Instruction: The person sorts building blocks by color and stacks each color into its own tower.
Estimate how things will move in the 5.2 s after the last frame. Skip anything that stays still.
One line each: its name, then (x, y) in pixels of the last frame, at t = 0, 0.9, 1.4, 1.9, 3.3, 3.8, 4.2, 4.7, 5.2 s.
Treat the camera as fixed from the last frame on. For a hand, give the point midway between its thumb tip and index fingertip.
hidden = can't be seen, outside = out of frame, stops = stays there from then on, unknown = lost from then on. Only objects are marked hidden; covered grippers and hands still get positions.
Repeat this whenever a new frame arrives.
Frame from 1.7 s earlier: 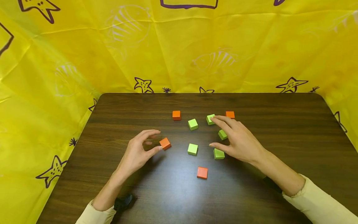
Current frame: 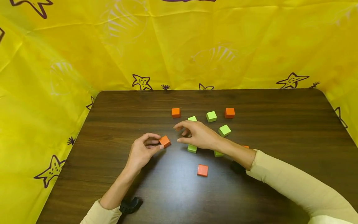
orange cube block: (164, 142) (164, 142) (164, 141) (164, 142) (163, 143) (162, 149) (161, 150) stops
left hand: (159, 144) (159, 144) (159, 145) (160, 145) (157, 145) (156, 151) (155, 152) (157, 155) (156, 155)
right hand: (174, 136) (166, 142) (166, 142) (166, 143) (164, 146) (163, 152) (162, 153) stops

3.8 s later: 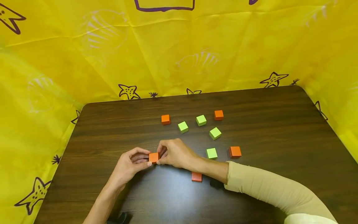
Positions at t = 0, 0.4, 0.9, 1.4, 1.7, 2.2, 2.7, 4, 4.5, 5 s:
right hand: (155, 161) (154, 162) (155, 166) (154, 165) (156, 161) (163, 157) (170, 159) (191, 171) (194, 177) (195, 179)

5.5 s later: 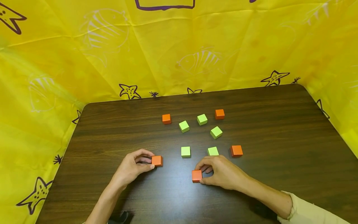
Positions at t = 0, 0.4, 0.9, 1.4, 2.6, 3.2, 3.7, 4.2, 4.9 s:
orange cube block: (197, 176) (193, 172) (186, 166) (180, 163) (166, 159) stops
right hand: (196, 179) (193, 174) (185, 168) (179, 164) (166, 161) stops

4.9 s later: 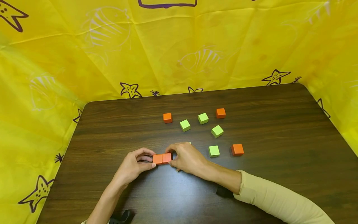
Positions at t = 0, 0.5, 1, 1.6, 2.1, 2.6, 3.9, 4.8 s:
right hand: (165, 159) (164, 156) (167, 154) (179, 148) (197, 144) (210, 141) (236, 144) (237, 150)

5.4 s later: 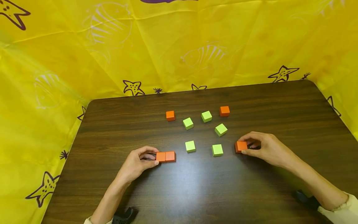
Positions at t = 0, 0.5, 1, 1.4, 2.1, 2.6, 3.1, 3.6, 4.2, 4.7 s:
orange cube block: (241, 146) (238, 142) (226, 140) (215, 139) (197, 139) (180, 145) (171, 147) (164, 150) (160, 153) (159, 154)
right hand: (240, 148) (237, 143) (226, 142) (214, 141) (194, 142) (177, 147) (168, 150) (162, 152) (158, 155) (156, 155)

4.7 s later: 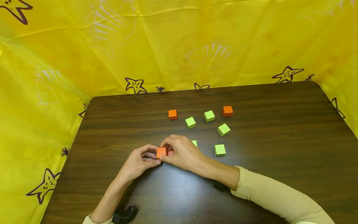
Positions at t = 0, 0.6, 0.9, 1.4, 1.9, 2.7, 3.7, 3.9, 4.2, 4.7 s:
right hand: (159, 154) (160, 157) (166, 155) (166, 154) (169, 149) (183, 134) (205, 117) (212, 113) (220, 106) (226, 103)

